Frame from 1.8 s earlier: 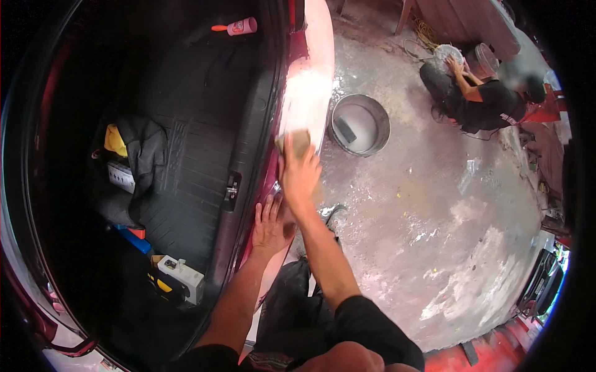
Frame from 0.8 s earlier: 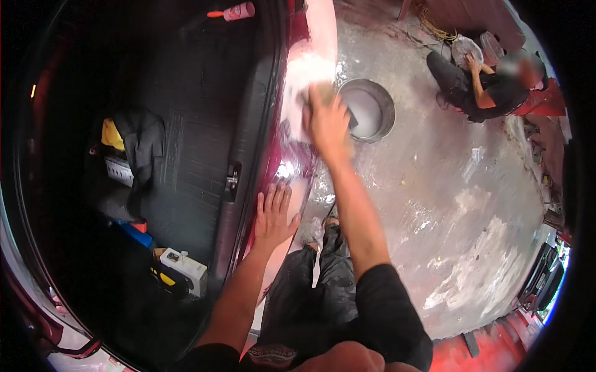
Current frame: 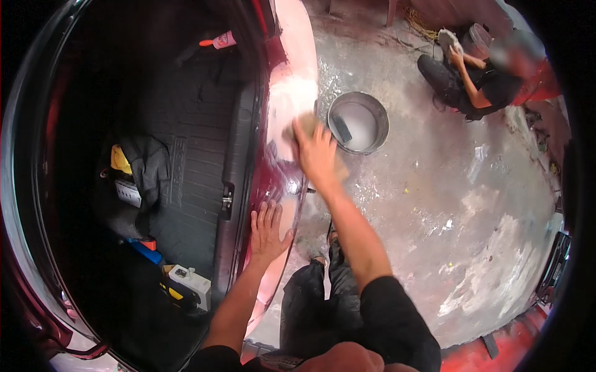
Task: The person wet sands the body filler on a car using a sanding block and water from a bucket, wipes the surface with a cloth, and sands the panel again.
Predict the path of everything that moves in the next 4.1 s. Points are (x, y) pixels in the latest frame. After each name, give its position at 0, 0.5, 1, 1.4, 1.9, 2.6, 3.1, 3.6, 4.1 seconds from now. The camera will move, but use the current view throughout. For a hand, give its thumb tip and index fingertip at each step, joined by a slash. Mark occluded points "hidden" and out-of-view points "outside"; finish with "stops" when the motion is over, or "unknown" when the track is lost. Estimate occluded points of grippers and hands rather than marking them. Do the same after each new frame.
sanding block wrapped in tan sandpaper: (315, 144) (319, 192) (354, 218) (334, 230) (320, 197) (311, 115) (303, 132) (300, 145) (300, 146)
left hand: (290, 232)/(278, 207) (294, 215)/(280, 185) (323, 112)/(304, 85) (313, 177)/(301, 147) (288, 232)/(277, 204) stops
right hand: (295, 142)/(295, 119) (309, 202)/(309, 177) (350, 214)/(359, 198) (327, 225)/(334, 206) (308, 193)/(321, 171) (292, 107)/(306, 87) (288, 127)/(299, 110) (283, 141)/(293, 122) (283, 141)/(294, 120)

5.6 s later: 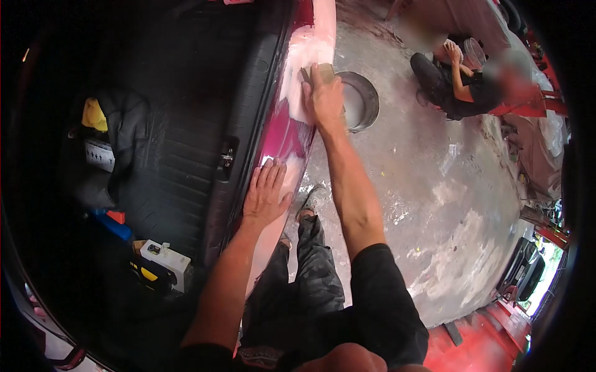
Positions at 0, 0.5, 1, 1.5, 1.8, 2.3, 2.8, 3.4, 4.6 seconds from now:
sanding block wrapped in tan sandpaper: (321, 88) (308, 107) (297, 128) (312, 118) (317, 115) (312, 125) (309, 88) (310, 91) (320, 101)
right hand: (307, 83)/(316, 65) (292, 105)/(299, 85) (280, 128)/(289, 104) (296, 118)/(303, 93) (300, 114)/(308, 93) (299, 120)/(305, 99) (291, 86)/(300, 66) (291, 85)/(301, 65) (305, 96)/(315, 79)

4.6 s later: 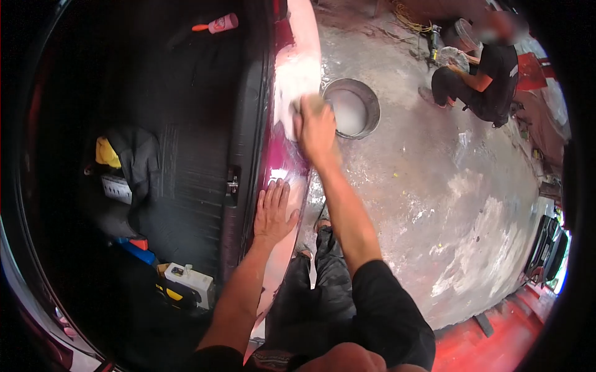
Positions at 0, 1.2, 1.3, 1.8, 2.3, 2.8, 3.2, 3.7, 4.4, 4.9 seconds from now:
sanding block wrapped in tan sandpaper: (312, 119) (337, 224) (333, 225) (324, 233) (330, 196) (314, 145) (313, 148) (308, 152) (304, 116) (309, 138)
left hand: (294, 212)/(286, 185) (330, 95)/(315, 66) (331, 97)/(318, 67) (315, 177)/(308, 145) (291, 216)/(282, 188) (293, 212)/(285, 185) (295, 212)/(286, 185) (292, 212)/(286, 186) (291, 210)/(282, 185) (292, 210)/(281, 183)
right hand: (297, 116)/(304, 98) (339, 206)/(340, 199) (336, 209)/(337, 201) (324, 216)/(326, 205) (322, 183)/(334, 166) (300, 133)/(321, 107) (296, 138)/(318, 110) (299, 135)/(315, 114) (296, 97)/(313, 77) (300, 120)/(317, 100)

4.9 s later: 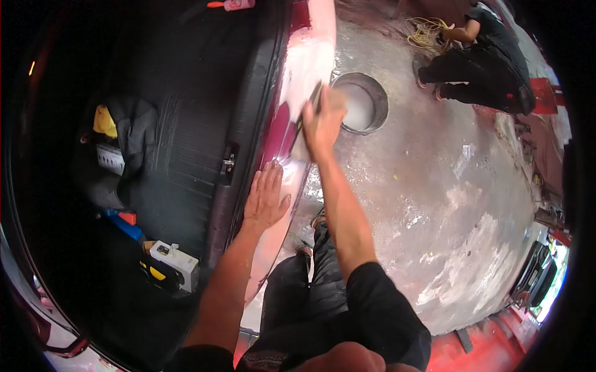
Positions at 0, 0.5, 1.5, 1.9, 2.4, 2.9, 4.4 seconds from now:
sanding block wrapped in tan sandpaper: (313, 123) (312, 136) (311, 97) (311, 96) (309, 96) (311, 119) (313, 112)
right hand: (306, 103)/(326, 85) (304, 118)/(325, 100) (303, 78)/(324, 65) (306, 78)/(325, 66) (303, 77)/(322, 60) (305, 100)/(323, 82) (303, 91)/(324, 72)

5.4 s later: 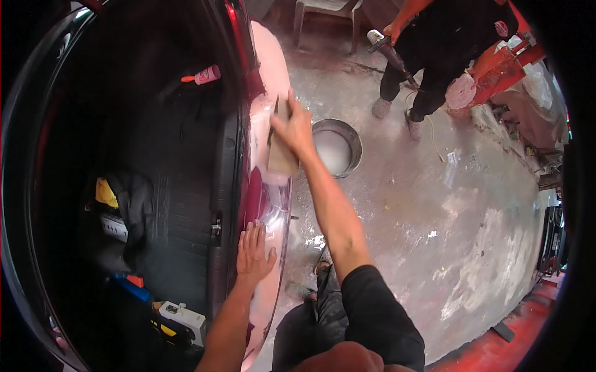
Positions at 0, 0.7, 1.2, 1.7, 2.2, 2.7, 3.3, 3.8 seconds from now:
sanding block wrapped in tan sandpaper: (283, 138) (281, 162) (281, 164) (287, 180) (289, 197) (279, 180) (279, 179) (289, 187)
right hand: (271, 118)/(292, 92) (269, 146)/(285, 127) (269, 149)/(284, 127) (277, 165)/(293, 143) (281, 180)/(297, 157) (271, 162)/(287, 140) (270, 162)/(286, 140) (275, 181)/(284, 155)

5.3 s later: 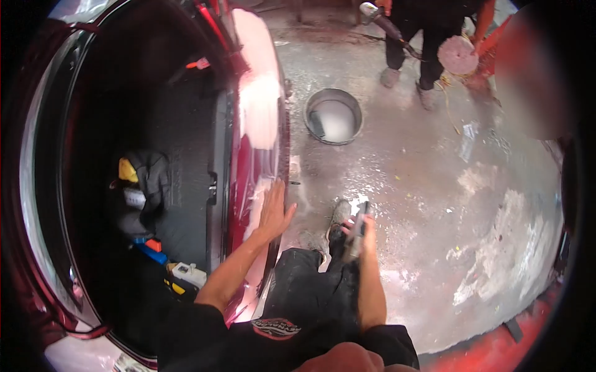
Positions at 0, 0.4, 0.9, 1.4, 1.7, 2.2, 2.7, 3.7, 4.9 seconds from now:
sanding block wrapped in tan sandpaper: (356, 232) (322, 202) (329, 187) (337, 176) (336, 180) (331, 193) (324, 208) (335, 133) (280, 135)
teal cloth: hidden hidden hidden hidden hidden (345, 128) (286, 126) (259, 91) (247, 194)
left hand: (295, 205)/(282, 182) (325, 178)/(322, 172) (342, 126)/(336, 124) (336, 143)/(330, 144) (340, 144)/(332, 143) (337, 117)/(348, 122) (287, 133)/(280, 128) (264, 100)/(267, 88) (260, 203)/(263, 189)
right hand: (364, 217)/(364, 212) (326, 182)/(321, 181) (324, 177)/(325, 178) (334, 166)/(334, 170) (332, 171)/(334, 174) (328, 184)/(331, 181) (321, 193)/(321, 191) (330, 120)/(338, 120) (265, 128)/(279, 108)

